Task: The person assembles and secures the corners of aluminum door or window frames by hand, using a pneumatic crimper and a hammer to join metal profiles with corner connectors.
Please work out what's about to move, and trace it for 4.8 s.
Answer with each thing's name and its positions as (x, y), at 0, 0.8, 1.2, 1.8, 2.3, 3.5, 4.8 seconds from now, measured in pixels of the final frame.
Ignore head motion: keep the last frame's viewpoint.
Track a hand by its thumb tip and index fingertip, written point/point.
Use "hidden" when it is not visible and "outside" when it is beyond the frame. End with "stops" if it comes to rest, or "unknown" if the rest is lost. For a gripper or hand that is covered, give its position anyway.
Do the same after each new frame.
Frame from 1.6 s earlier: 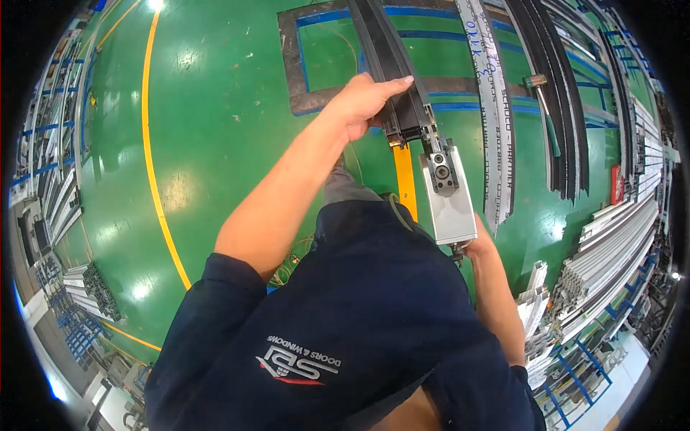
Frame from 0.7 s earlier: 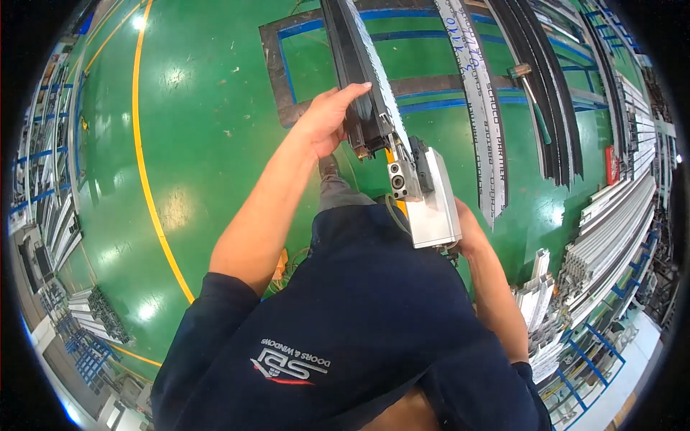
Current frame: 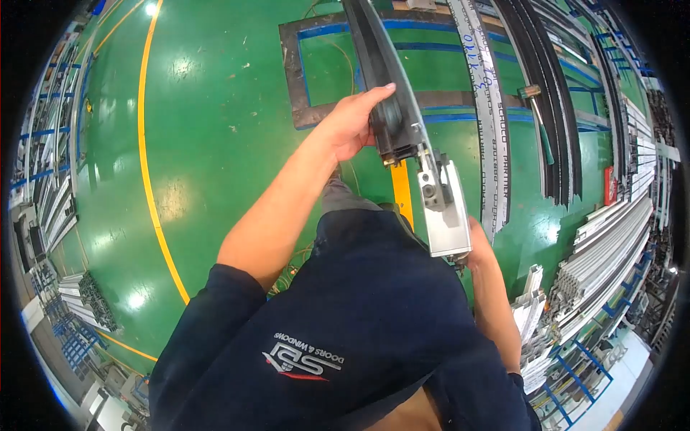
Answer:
silver pneumatic crimper: (444, 210) (380, 170) (347, 156) (342, 151) (340, 157) (349, 179) (358, 162)
black aluminum profile: (379, 67) (358, 26) stops
green-handled mallet: (539, 121) (539, 121) (539, 121) (537, 118) (553, 77) (387, 99) (393, 109)
left hand: (393, 88)/(398, 101) (337, 153)/(343, 161) (339, 169)/(350, 181) (363, 177)/(358, 196) (366, 183)/(356, 198) (376, 204)/(360, 217) (387, 180)/(371, 192)
right hand: (444, 220)/(441, 212) (363, 191)/(368, 184) (373, 182)/(369, 184) (537, 128)/(540, 122) (549, 80)/(548, 91) (378, 96)/(399, 113) (383, 91)/(392, 103)

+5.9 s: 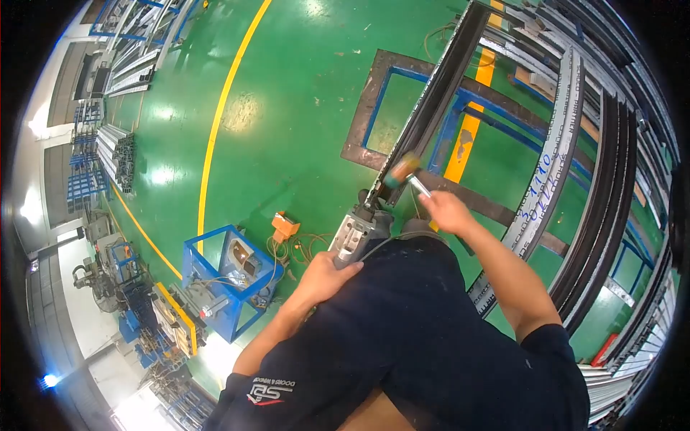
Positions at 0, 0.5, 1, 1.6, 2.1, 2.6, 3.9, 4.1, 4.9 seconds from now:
silver pneumatic crimper: (356, 235) (348, 240) (347, 240) (349, 241) (344, 247) (328, 256) (278, 287) (279, 294) (283, 294)
green-handled mallet: (429, 196) (577, 220) (583, 272) (579, 271) stops
small pronged metal connector: hidden hidden hidden hidden hidden hidden (362, 285) (348, 299) (327, 314)
left hand: (359, 264)/(351, 260) (350, 270)/(342, 269) (350, 269)/(343, 266) (349, 272)/(344, 271) (346, 278)/(343, 271) (328, 281)/(326, 279) (253, 323)/(245, 318) stops
right hand: (424, 195)/(432, 206) (574, 211)/(577, 213) (580, 267)/(585, 268) (580, 225)/(593, 227) (380, 201)/(385, 181) (376, 203)/(382, 189) (362, 290)/(376, 279) (350, 305)/(357, 296) (344, 320)/(331, 317)

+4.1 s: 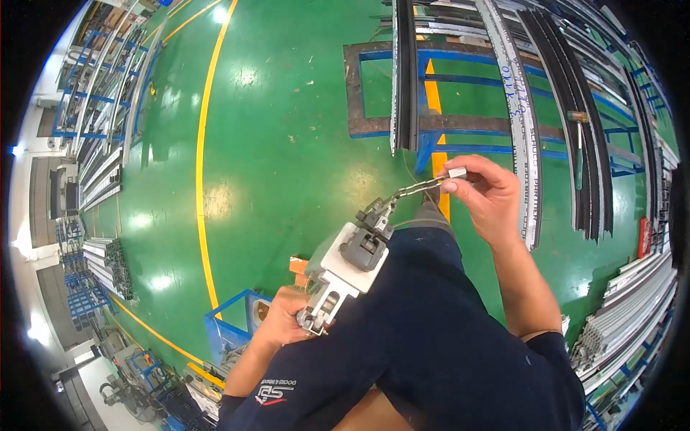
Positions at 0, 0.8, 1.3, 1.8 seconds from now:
right hand: (445, 184)/(447, 166) (453, 187)/(442, 177) stops

